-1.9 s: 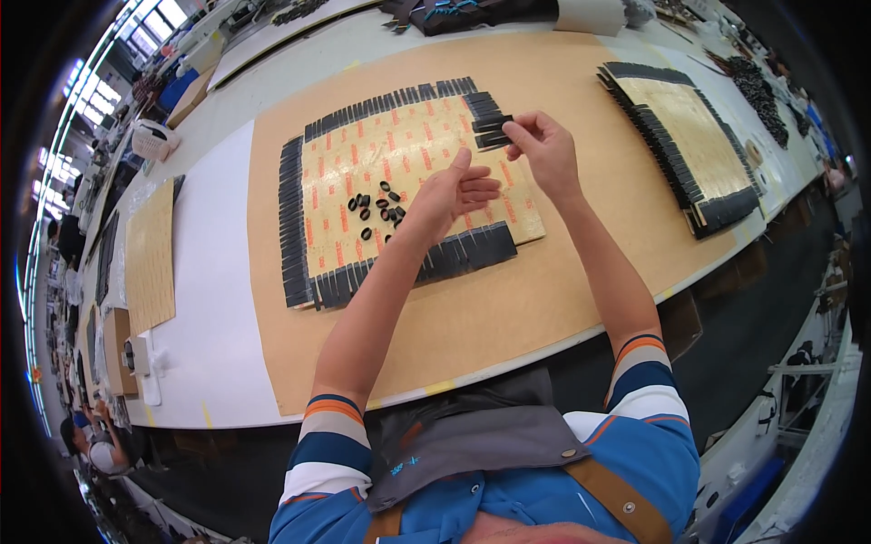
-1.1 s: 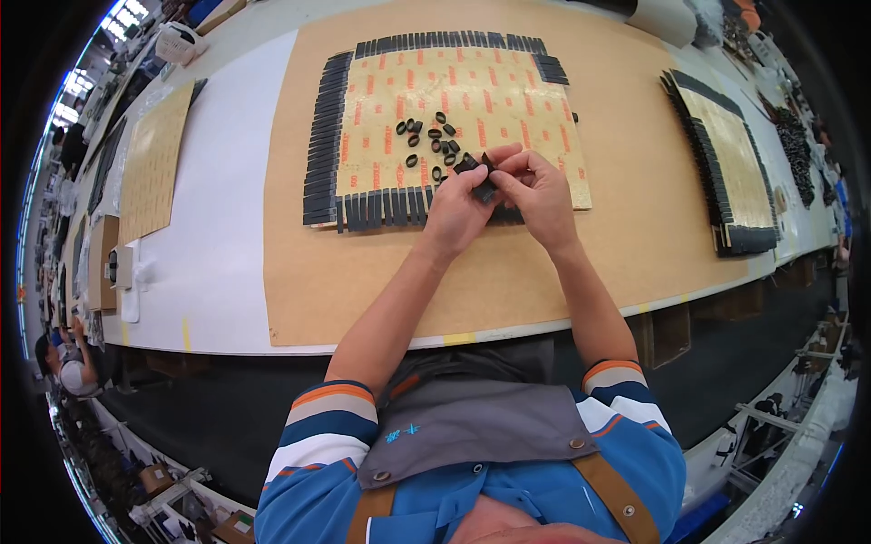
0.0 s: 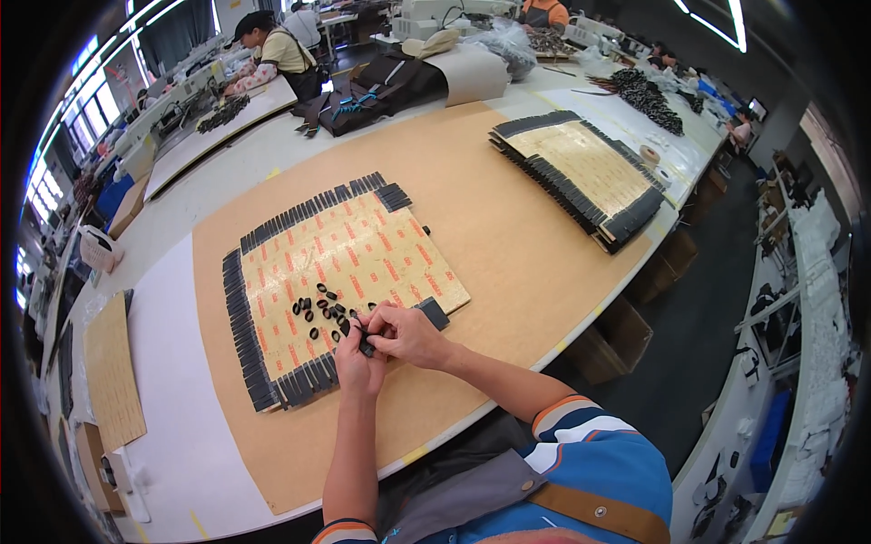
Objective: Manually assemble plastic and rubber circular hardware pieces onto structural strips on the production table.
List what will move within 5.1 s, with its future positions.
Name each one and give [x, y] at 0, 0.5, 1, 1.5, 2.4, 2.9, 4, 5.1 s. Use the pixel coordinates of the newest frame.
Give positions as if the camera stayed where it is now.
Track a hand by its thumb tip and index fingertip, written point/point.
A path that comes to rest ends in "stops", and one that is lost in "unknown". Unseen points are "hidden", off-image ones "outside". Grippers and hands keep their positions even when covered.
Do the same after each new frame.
bunch of black strips: [361, 336] [365, 331] [365, 329] [370, 331] [463, 356] [458, 352] hidden [356, 396]
black loop strip: [426, 230] [426, 230] [426, 230] [426, 230] hidden hidden [415, 214] [418, 216]
left hand: [347, 320]/[368, 315] [346, 316]/[369, 318] [353, 311]/[382, 306] [371, 315]/[387, 319] [468, 353]/[479, 365] [467, 349]/[477, 360] [403, 263]/[400, 262] [356, 380]/[371, 375]
right hand: [372, 338]/[378, 331] [369, 328]/[376, 328] [376, 321]/[379, 324] [431, 226]/[431, 219] [404, 200]/[413, 202] [406, 193]/[409, 194] [427, 194]/[426, 198] [428, 205]/[429, 197]

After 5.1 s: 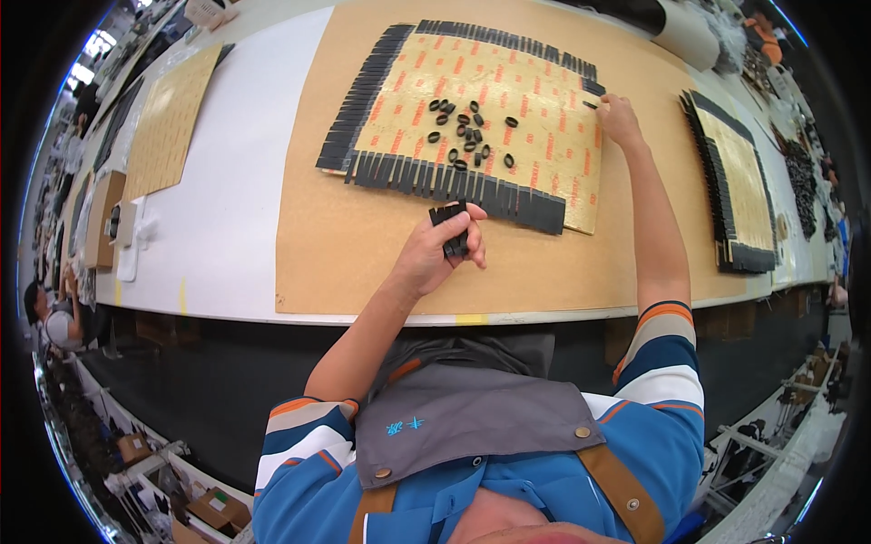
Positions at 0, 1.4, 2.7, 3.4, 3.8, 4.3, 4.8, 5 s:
bunch of black strips: [450, 228] [444, 263] [426, 274] [435, 277] [433, 269] stops
black loop strip: [589, 105] [591, 127] [457, 280] [461, 285] [470, 276] [464, 282] stops
left hand: [462, 212]/[479, 216] [458, 252]/[469, 261] [452, 274]/[449, 281] [456, 285]/[453, 293] stops
right hand: [599, 103]/[603, 97] [599, 133]/[595, 136] [465, 279]/[462, 276] [468, 284]/[465, 284] [483, 276]/[472, 269] [471, 280]/[473, 278] stops

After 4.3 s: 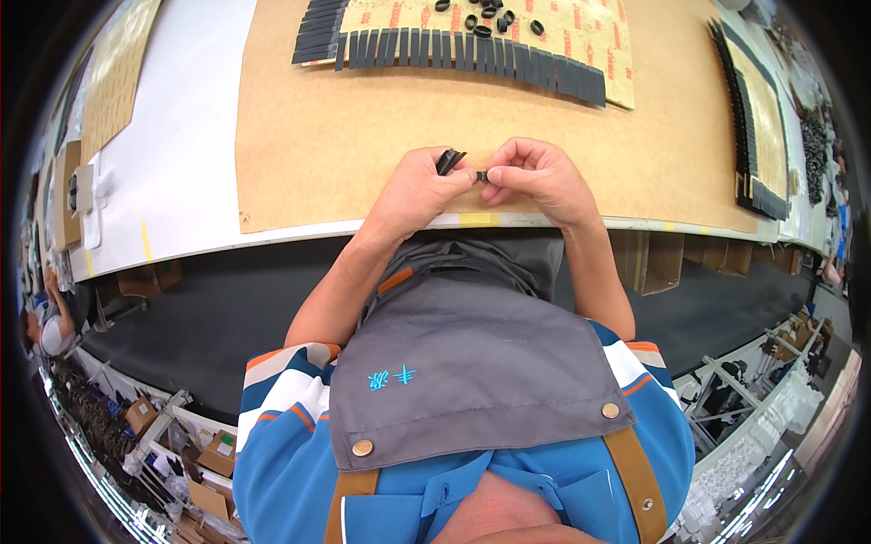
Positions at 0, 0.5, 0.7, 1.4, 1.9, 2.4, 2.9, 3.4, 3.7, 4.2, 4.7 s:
bunch of black strips: [449, 162] [449, 161] [451, 161] [454, 162] [451, 160] [432, 157] stops
black loop strip: [482, 175] [481, 176] [482, 176] [480, 181] [485, 177] [516, 21] [501, 17] stops
black loop strip: hidden hidden hidden hidden hidden hidden hidden [469, 153] [475, 159] [474, 174] [485, 169]
left hand: [474, 173]/[469, 181] [473, 173]/[466, 182] [474, 175]/[467, 184] [476, 177]/[469, 184] [474, 172]/[470, 181] [452, 149]/[464, 166] [443, 130]/[465, 129] [459, 141]/[462, 150] [464, 149]/[463, 163] [465, 172]/[462, 182] [465, 171]/[459, 180]
right hand: [492, 172]/[493, 171] [490, 171]/[494, 169] [491, 170]/[495, 169] [485, 173]/[492, 171] [491, 164]/[489, 185] [513, 30]/[524, 49] [454, 153]/[451, 142] [477, 148]/[473, 146] [484, 155]/[479, 155] [485, 172]/[480, 171] [502, 170]/[489, 161]

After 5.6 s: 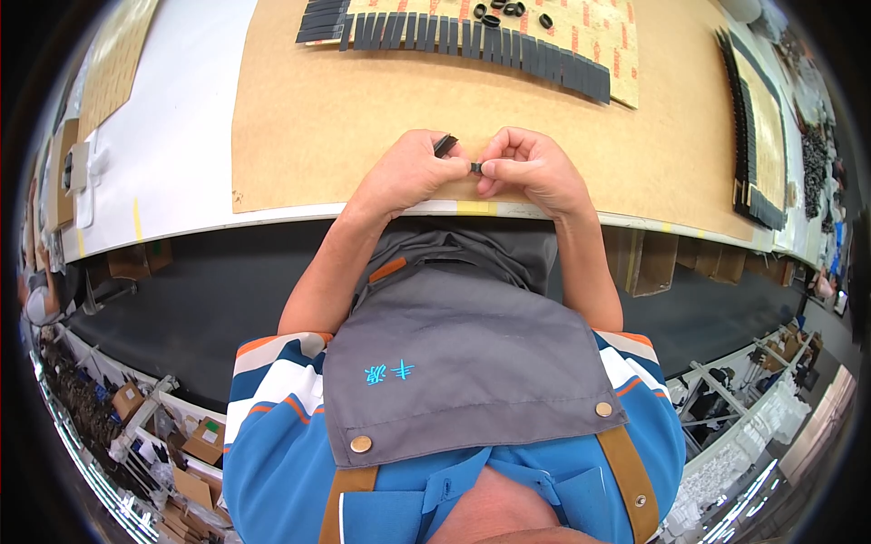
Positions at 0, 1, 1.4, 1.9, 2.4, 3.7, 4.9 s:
bunch of black strips: [445, 146] [445, 147] [441, 155] [446, 156] [426, 146] [442, 141] [442, 151]
black loop strip: [476, 167] [474, 169] [473, 170] [479, 173] [518, 25] [510, 23] [510, 23]
black loop strip: hidden hidden hidden hidden hidden [474, 146] [486, 166]
left hand: [469, 164]/[460, 171] [466, 165]/[460, 172] [469, 173]/[464, 179] [470, 174]/[463, 180] [452, 134]/[468, 146] [466, 131]/[465, 147] [464, 162]/[454, 180]
right hand: [486, 165]/[490, 162] [483, 166]/[489, 163] [485, 162]/[486, 158] [488, 170]/[487, 187] [513, 44]/[531, 61] [481, 137]/[479, 137] [501, 169]/[490, 159]

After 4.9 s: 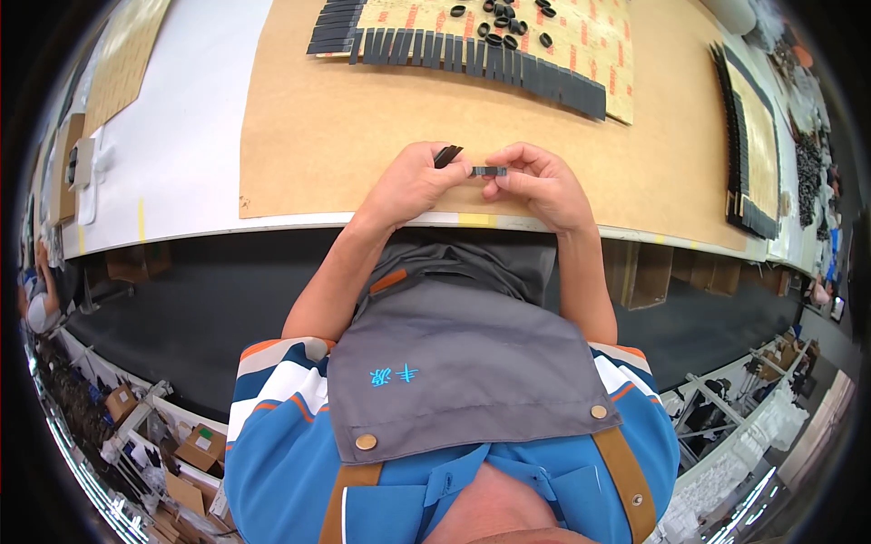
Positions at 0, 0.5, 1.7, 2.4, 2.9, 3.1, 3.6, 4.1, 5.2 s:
bunch of black strips: [446, 156] [455, 152] [455, 151] [452, 154] [440, 151] [442, 147] [422, 139] [433, 140] [433, 144]
black loop strip: [489, 171] [482, 168] [479, 166] [477, 165] [485, 160] [485, 156] [523, 23] [516, 25] [516, 25]
left hand: [468, 168]/[457, 185] [470, 163]/[456, 179] [475, 160]/[458, 175] [472, 172]/[468, 174] [474, 168]/[473, 159] [475, 166]/[472, 157] [444, 123]/[465, 132] [450, 122]/[475, 112] [467, 154]/[461, 162]
right hand: [503, 174]/[491, 165] [492, 165]/[494, 165] [486, 166]/[492, 163] [482, 173]/[486, 186] [500, 154]/[484, 177] [492, 152]/[480, 178] [521, 34]/[531, 53] [460, 137]/[460, 138] [485, 151]/[485, 152]

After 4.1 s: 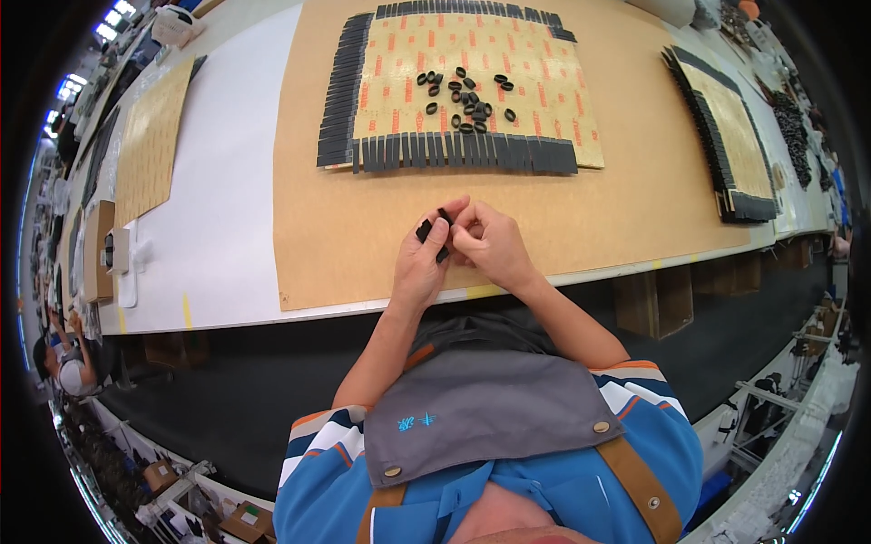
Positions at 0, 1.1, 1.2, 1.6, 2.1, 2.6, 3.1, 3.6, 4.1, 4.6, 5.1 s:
black loop strip: hidden [468, 242] [468, 244] [476, 242] [470, 251] [470, 248] [468, 247] [474, 249] [475, 252] [472, 254] [496, 126]
left hand: [443, 218]/[463, 203] [463, 242]/[460, 250] [463, 243]/[460, 251] [461, 244]/[459, 251] [462, 251]/[456, 260] [462, 249]/[458, 257] [463, 247]/[459, 256] [465, 250]/[462, 255] [469, 253]/[464, 259] [468, 255]/[465, 259] [451, 230]/[463, 238]
right hand: [455, 228]/[456, 229] [477, 237]/[478, 237] [477, 239]/[479, 239] [484, 243]/[478, 236] [482, 244]/[480, 245] [478, 241]/[480, 240] [477, 243]/[481, 241] [477, 237]/[479, 238] [481, 259]/[483, 262] [476, 252]/[484, 268] [492, 138]/[498, 150]

